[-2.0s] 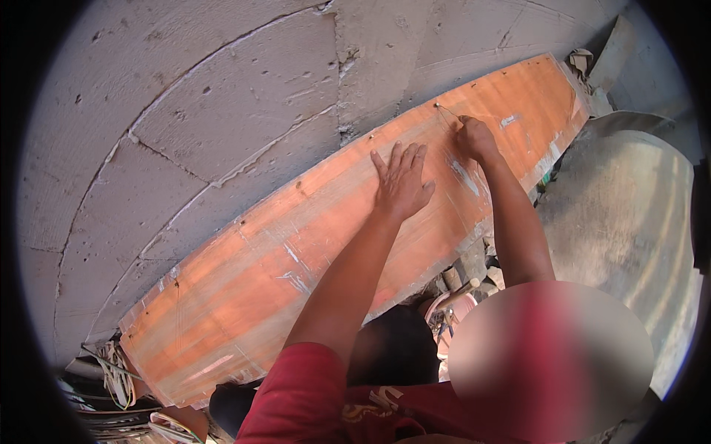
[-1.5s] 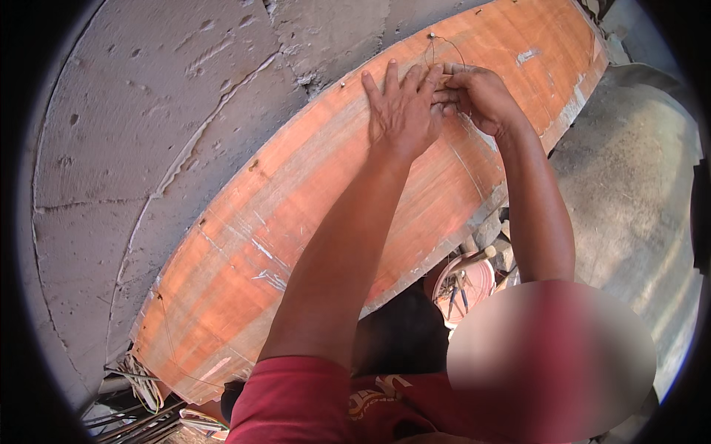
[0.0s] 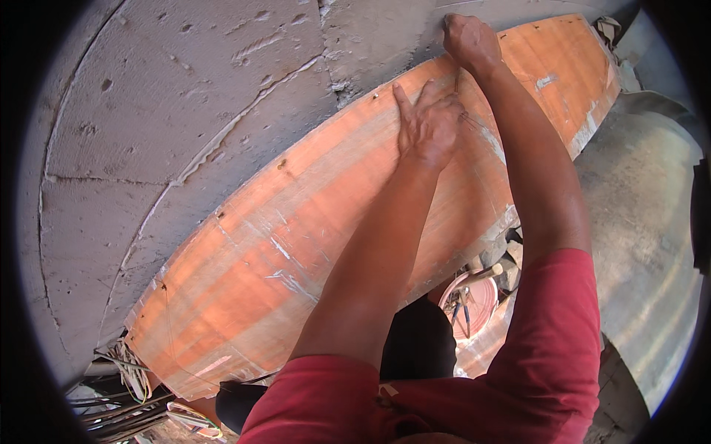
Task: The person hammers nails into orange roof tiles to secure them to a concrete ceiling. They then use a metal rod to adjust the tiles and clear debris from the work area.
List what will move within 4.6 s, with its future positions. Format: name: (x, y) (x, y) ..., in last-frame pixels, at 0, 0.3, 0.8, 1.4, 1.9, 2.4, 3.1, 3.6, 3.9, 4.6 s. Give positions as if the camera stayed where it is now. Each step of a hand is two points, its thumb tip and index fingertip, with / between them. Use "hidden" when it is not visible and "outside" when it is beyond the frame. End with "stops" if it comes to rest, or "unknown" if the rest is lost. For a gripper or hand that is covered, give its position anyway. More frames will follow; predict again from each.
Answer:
thin piece of tie wire: (457, 73) (469, 55) (548, 118) hidden hidden hidden hidden hidden hidden hidden
thin piece of tie wire: (168, 313) (168, 313) (168, 313) (168, 313) (168, 313) (167, 296) (186, 287) (184, 282) (185, 281) (186, 296)
left hand: (456, 119)/(459, 112) (456, 114)/(457, 112) (456, 129)/(456, 95) (209, 307)/(199, 290) (196, 402)/(189, 402) (175, 298)/(167, 289) (185, 295)/(188, 291) (191, 285)/(188, 276) (192, 285)/(191, 275) (189, 297)/(190, 284)
right hand: (450, 29)/(456, 32) (495, 57)/(500, 62) (565, 117)/(566, 122) (434, 273)/(464, 231) (398, 268)/(409, 242) (159, 290)/(154, 276) (199, 287)/(203, 282) (185, 283)/(197, 289) (189, 281)/(196, 288) (189, 305)/(204, 303)

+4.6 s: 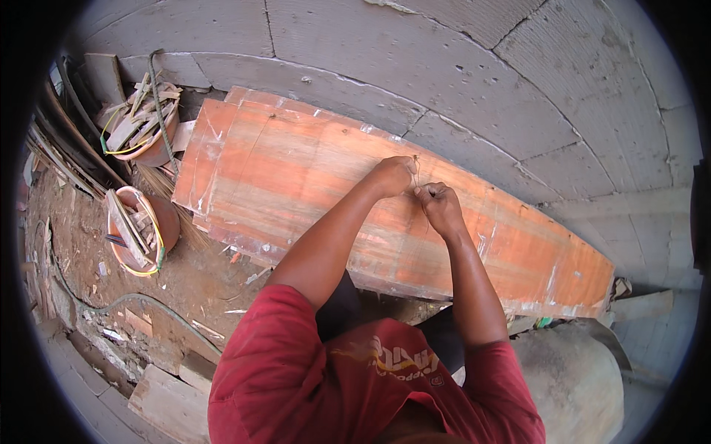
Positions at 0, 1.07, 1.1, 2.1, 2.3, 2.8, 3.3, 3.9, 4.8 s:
thin piece of tie wire: (417, 178) (410, 159) (412, 158) (420, 162) (408, 157) (399, 152) (533, 306) (537, 298) hidden
left hand: (411, 180)/(413, 173) (395, 158)/(386, 156) (395, 158)/(387, 156) (394, 157)/(388, 153) (384, 158)/(385, 154) (392, 150)/(384, 150) (399, 147)/(388, 145) (358, 129)/(356, 122) (348, 134)/(345, 123)
right hand: (419, 186)/(418, 196) (432, 162)/(434, 170) (432, 159)/(435, 165) (442, 181)/(441, 179) (431, 158)/(430, 156) (419, 160)/(425, 161) (548, 314)/(544, 312) (545, 324)/(540, 326) (524, 310)/(536, 302)

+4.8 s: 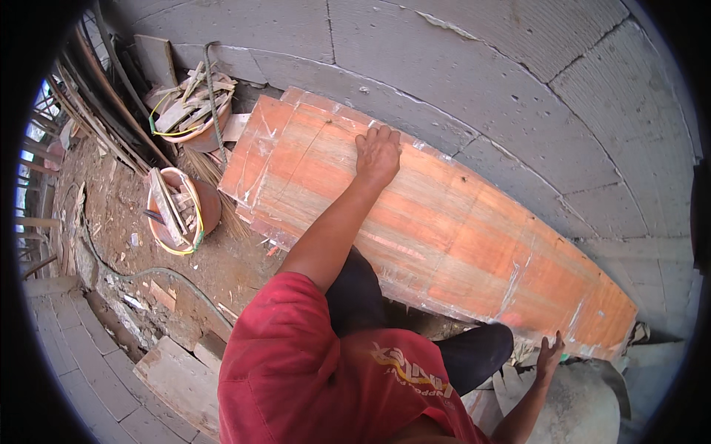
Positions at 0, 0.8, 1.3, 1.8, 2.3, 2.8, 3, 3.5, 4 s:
left hand: (399, 148)/(396, 137) (320, 153)/(313, 130) (333, 146)/(336, 149) (333, 165)/(338, 161) (321, 155)/(325, 140) (327, 161)/(327, 145) (327, 162)/(327, 146) (326, 163)/(326, 147) (335, 168)/(334, 163)
right hand: (547, 341)/(559, 334) (353, 139)/(369, 126) (347, 166)/(349, 162) (324, 154)/(334, 152) (346, 137)/(346, 146) (352, 122)/(357, 120) (338, 114)/(342, 113) (353, 132)/(358, 133) (326, 146)/(331, 148)

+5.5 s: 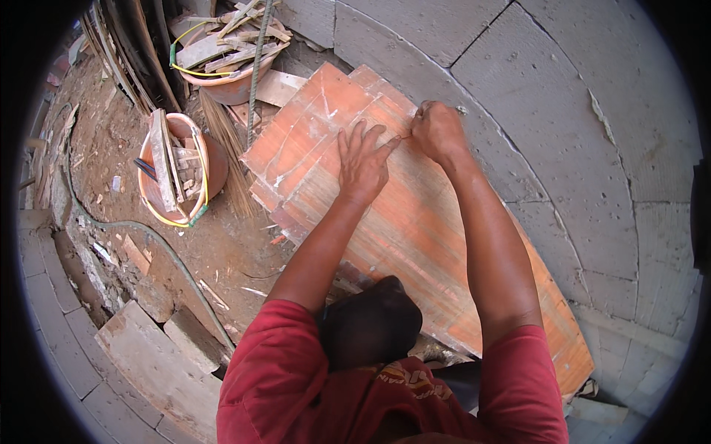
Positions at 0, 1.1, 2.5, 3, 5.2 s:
thin piece of tie wire: (405, 135) (421, 130) (527, 397) hidden hidden
left hand: (378, 154)/(396, 140) (383, 155)/(397, 140) (379, 146)/(375, 121) (374, 137)/(366, 111) unknown
right hand: (421, 127)/(423, 128) (462, 134)/(464, 136) (522, 403)/(518, 401) (481, 396)/(489, 397) (525, 439)/(518, 436)

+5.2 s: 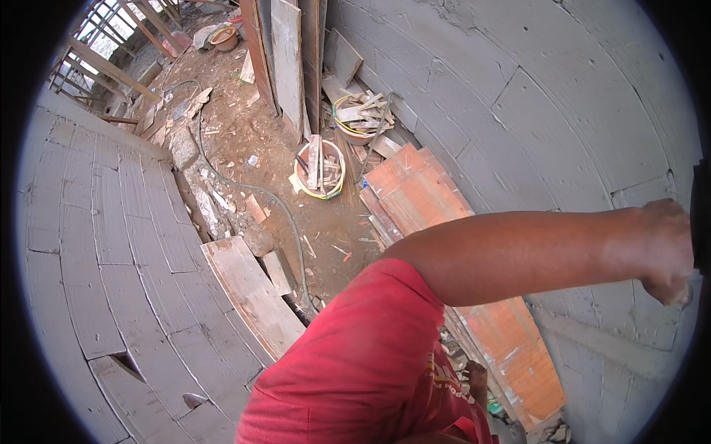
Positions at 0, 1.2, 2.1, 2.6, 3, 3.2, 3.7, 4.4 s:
hooked rebar crowbar: (378, 129) (378, 129) (390, 115) (352, 135) (338, 92) (353, 109) (436, 206) (446, 208)
left hand: (650, 295)/(639, 275) (344, 162)/(340, 165) (394, 112)/(388, 111) (358, 114)/(359, 119) (317, 55)/(329, 72) (318, 51)/(338, 71) (444, 126)/(448, 150) (247, 207)/(247, 213)
right hand: (470, 364)/(467, 365) (549, 6)/outside unknown

